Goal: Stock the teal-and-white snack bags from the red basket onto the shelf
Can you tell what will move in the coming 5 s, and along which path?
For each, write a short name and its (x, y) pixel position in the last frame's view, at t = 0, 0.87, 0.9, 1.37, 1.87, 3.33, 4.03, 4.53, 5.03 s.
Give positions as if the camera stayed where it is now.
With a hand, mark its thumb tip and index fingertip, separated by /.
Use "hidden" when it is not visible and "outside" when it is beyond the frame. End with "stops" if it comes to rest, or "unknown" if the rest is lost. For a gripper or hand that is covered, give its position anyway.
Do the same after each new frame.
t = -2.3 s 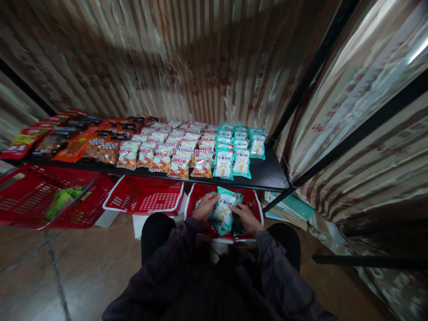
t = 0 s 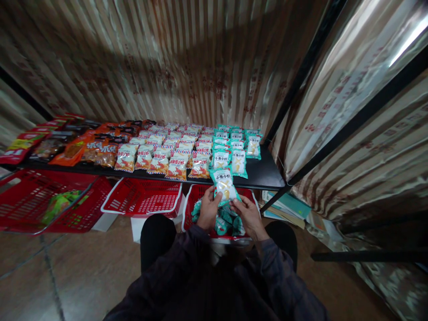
teal-and-white snack bag: (224, 186) (229, 189) (229, 189) (228, 190) (226, 195) (222, 198) (223, 201) (226, 203) (227, 203)
left hand: (223, 191)/(217, 186) (226, 195)/(215, 183) (226, 196)/(215, 183) (223, 196)/(218, 185) (224, 189)/(220, 187) (209, 184)/(213, 185) (214, 191)/(213, 189) (209, 187)/(210, 187) (212, 188)/(213, 189)
right hand: (234, 199)/(234, 196) (239, 201)/(239, 197) (239, 201)/(239, 197) (240, 204)/(239, 198) (237, 210)/(231, 201) (237, 206)/(243, 204) (238, 210)/(241, 210) (241, 210)/(244, 214) (243, 209)/(246, 213)

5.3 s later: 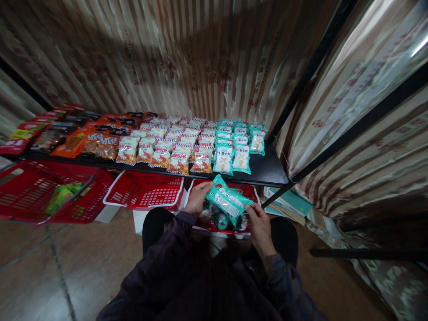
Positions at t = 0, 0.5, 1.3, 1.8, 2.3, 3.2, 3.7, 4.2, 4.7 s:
teal-and-white snack bag: (228, 200) (230, 200) (239, 196) (240, 195) (238, 195) (236, 202) (243, 198) (244, 198) (247, 190)
left hand: (215, 183)/(215, 185) (215, 184)/(215, 187) (223, 181)/(224, 185) (227, 182)/(227, 186) (227, 181)/(226, 185) (229, 182)/(228, 191) (230, 187)/(231, 188) (234, 188)/(226, 177) (249, 189)/(241, 180)
right hand: (245, 205)/(247, 209) (247, 205)/(248, 209) (254, 203)/(256, 206) (255, 204)/(257, 208) (254, 206)/(262, 197) (240, 214)/(241, 198) (249, 207)/(252, 198) (253, 202)/(248, 199) (253, 201)/(249, 197)

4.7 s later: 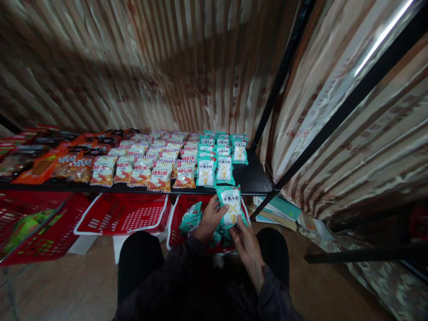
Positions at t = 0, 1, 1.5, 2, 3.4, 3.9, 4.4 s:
teal-and-white snack bag: (230, 205) (247, 172) (245, 159) (241, 160) stops
left hand: (231, 205)/(224, 195) (248, 173)/(238, 164) (247, 167)/(240, 158) (246, 164)/(237, 158) (242, 173)/(236, 160) stops
right hand: (237, 216)/(235, 212) (251, 179)/(252, 176) (248, 164)/(250, 162) (243, 166)/(244, 162) (246, 148)/(245, 147) unknown

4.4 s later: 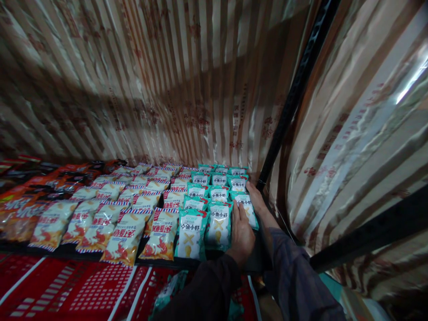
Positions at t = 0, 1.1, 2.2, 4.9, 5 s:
teal-and-white snack bag: (245, 210) (243, 208) (243, 215) (239, 234) (239, 234)
left hand: (246, 226)/(241, 203) (243, 222)/(244, 203) (256, 243)/(252, 218) outside (189, 318)/(189, 318)

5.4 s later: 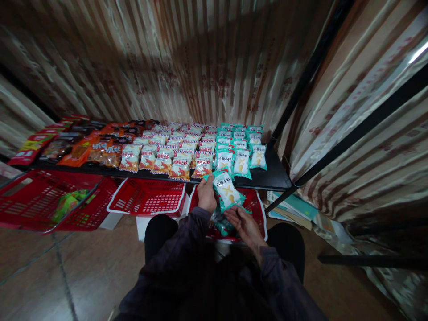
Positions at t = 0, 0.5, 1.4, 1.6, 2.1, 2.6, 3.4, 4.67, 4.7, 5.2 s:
teal-and-white snack bag: (226, 191) (227, 192) (226, 195) (228, 196) (225, 202) (223, 202) (224, 205) (227, 205) (227, 205) (231, 203)
left hand: (215, 171)/(213, 178) (214, 172)/(212, 178) (210, 177)/(208, 176) (213, 178)/(210, 176) (219, 181)/(215, 179) (216, 183)/(212, 181) stops
right hand: (237, 208)/(233, 209) (230, 210)/(231, 212) (229, 213)/(232, 219) (230, 215)/(233, 220) (230, 221)/(235, 226) (234, 212)/(239, 216) (239, 212)/(242, 219) (245, 210)/(247, 215) stops

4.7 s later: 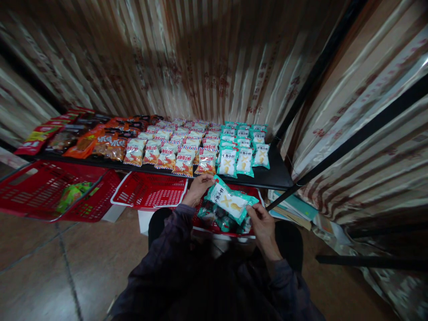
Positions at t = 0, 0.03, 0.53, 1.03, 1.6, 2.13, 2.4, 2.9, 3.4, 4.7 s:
left hand: (218, 181)/(214, 180) (218, 181)/(214, 180) (217, 181)/(214, 181) (214, 180)/(216, 183) (215, 186)/(213, 184) (216, 191)/(214, 186) (217, 196)/(217, 189) (219, 194)/(217, 195) (217, 190)/(216, 192) (217, 184)/(215, 187)
right hand: (247, 206)/(249, 211) (248, 206)/(249, 211) (250, 208)/(251, 210) (252, 213)/(248, 210) (250, 218)/(245, 216) (246, 222)/(239, 217) (246, 223)/(238, 219) (252, 221)/(245, 219) (256, 214)/(255, 208) (251, 213)/(254, 212)

